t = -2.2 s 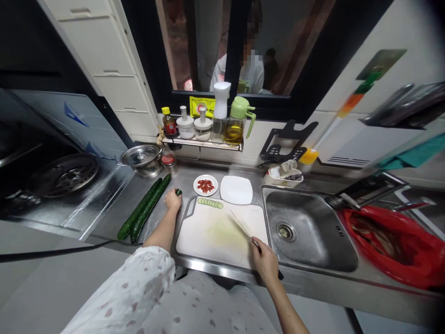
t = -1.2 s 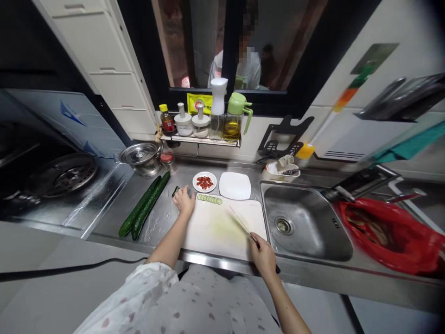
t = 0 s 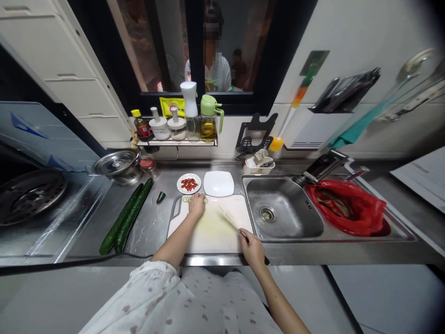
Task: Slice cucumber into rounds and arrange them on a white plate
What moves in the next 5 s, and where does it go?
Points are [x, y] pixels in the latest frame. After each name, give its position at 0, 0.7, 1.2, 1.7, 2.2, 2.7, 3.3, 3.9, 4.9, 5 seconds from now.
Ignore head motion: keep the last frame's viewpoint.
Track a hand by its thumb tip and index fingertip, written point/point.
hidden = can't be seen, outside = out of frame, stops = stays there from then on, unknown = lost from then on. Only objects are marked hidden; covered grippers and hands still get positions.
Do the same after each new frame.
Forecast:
kitchen knife: [234, 225] [229, 222] [224, 229] [223, 229] [222, 229] [221, 229] [218, 228] stops
round cucumber slice: [205, 200] [201, 216] stops
left hand: [204, 201]/[205, 198] [197, 215]/[198, 215] [196, 219]/[198, 217] [195, 219]/[195, 214] stops
right hand: [242, 234]/[239, 229] [236, 230]/[233, 228] [232, 233]/[232, 235] [231, 233]/[232, 236] [228, 233]/[230, 235] [232, 235]/[229, 235] [227, 232]/[225, 233] [226, 232]/[224, 232] [227, 230]/[224, 230] [228, 229]/[224, 229]

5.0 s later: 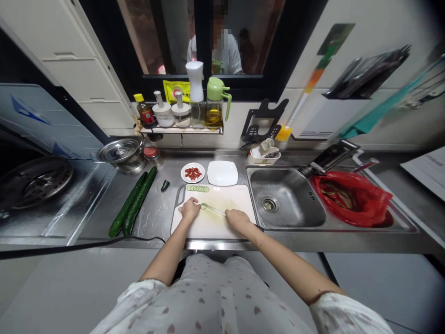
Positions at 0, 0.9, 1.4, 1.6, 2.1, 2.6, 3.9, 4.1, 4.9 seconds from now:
kitchen knife: [221, 213] [228, 217] [232, 210] stops
round cucumber slice: [204, 206] [204, 206] [205, 206] [205, 206] [193, 197] stops
round cucumber slice: hidden hidden hidden hidden hidden [207, 189] [207, 189] [207, 190] [207, 209]
left hand: [199, 205]/[198, 202] [199, 205]/[199, 203] [203, 204]/[202, 203] [202, 205]/[203, 204] [192, 195]/[190, 195] [188, 194]/[188, 194] [206, 188]/[208, 186] [206, 189]/[207, 187] [203, 208]/[205, 207]
right hand: [232, 217]/[228, 216] [237, 222]/[236, 222] [237, 216]/[238, 216] stops

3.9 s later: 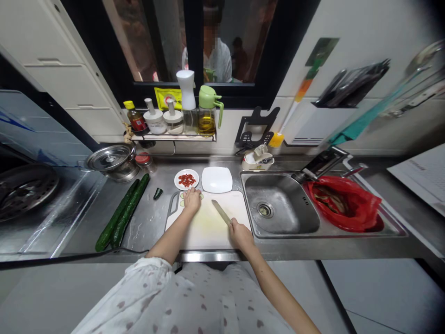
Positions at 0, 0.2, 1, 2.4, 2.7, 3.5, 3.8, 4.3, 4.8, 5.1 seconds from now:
kitchen knife: [225, 217] [225, 217] [223, 217] [218, 233] [218, 231] [215, 230] [217, 231] [216, 229] [216, 226] [219, 226]
round cucumber slice: [201, 197] [201, 197] [200, 218] stops
left hand: [200, 195]/[202, 193] [199, 196]/[201, 195] [196, 217]/[198, 216] stops
right hand: [231, 225]/[232, 225] [231, 225]/[232, 225] [230, 225]/[231, 224] [232, 244]/[226, 240] [230, 242]/[225, 238] [227, 238]/[222, 235] [229, 240]/[224, 237] [228, 237]/[223, 235] [228, 231]/[223, 229] [227, 233]/[224, 231]

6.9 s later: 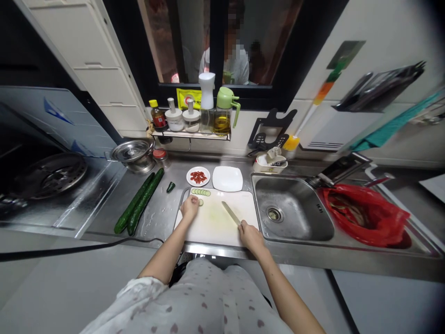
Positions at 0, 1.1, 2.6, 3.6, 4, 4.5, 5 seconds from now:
kitchen knife: [234, 217] [235, 217] [234, 217] [231, 225] [228, 229] stops
round cucumber slice: [208, 194] [208, 194] [210, 210] [209, 215] stops
left hand: [198, 201]/[198, 199] [196, 196]/[197, 194] [208, 209]/[208, 208] [205, 212]/[204, 211] stops
right hand: [240, 226]/[242, 228] [240, 225]/[242, 227] [241, 226]/[242, 227] [239, 232]/[240, 233] [235, 235]/[237, 236] stops

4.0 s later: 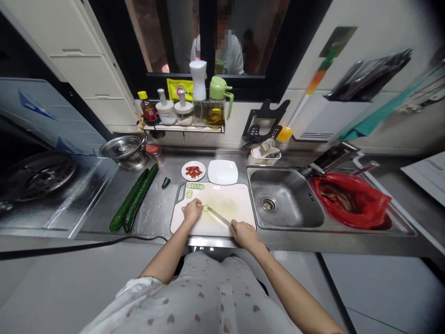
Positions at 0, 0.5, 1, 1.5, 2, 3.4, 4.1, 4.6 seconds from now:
kitchen knife: [225, 221] [224, 220] [224, 220] [222, 218] [223, 219] [228, 221] [234, 206] [232, 206]
right hand: [232, 226]/[234, 227] [232, 227]/[232, 227] [233, 227]/[231, 227] [233, 225]/[228, 224] [232, 226]/[230, 226] [236, 225]/[237, 226] [239, 215]/[240, 214] [238, 216]/[238, 214]

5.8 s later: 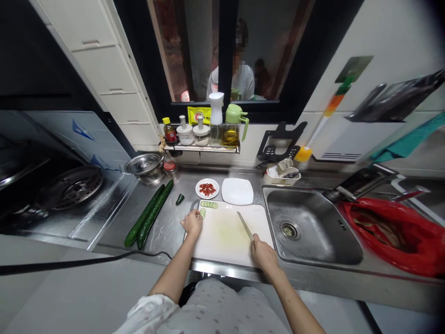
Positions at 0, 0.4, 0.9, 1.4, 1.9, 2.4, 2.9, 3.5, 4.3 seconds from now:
kitchen knife: [247, 229] [247, 229] [247, 230] [246, 230] [247, 231] [237, 242] [235, 244] [234, 243] [233, 241]
round cucumber slice: [216, 206] [216, 206] [215, 206] [214, 207] [219, 219] [218, 226] stops
left hand: [199, 216]/[199, 214] [208, 210]/[208, 207] [214, 206]/[215, 204] [213, 207]/[215, 205] [216, 218]/[216, 217] [213, 222]/[214, 221] stops
right hand: [254, 243]/[253, 241] [254, 243]/[253, 241] [254, 244]/[253, 242] [254, 244]/[253, 242] [254, 243]/[253, 241] [245, 252]/[245, 252] [244, 253]/[243, 253] [247, 258]/[240, 250] [244, 250]/[238, 246]

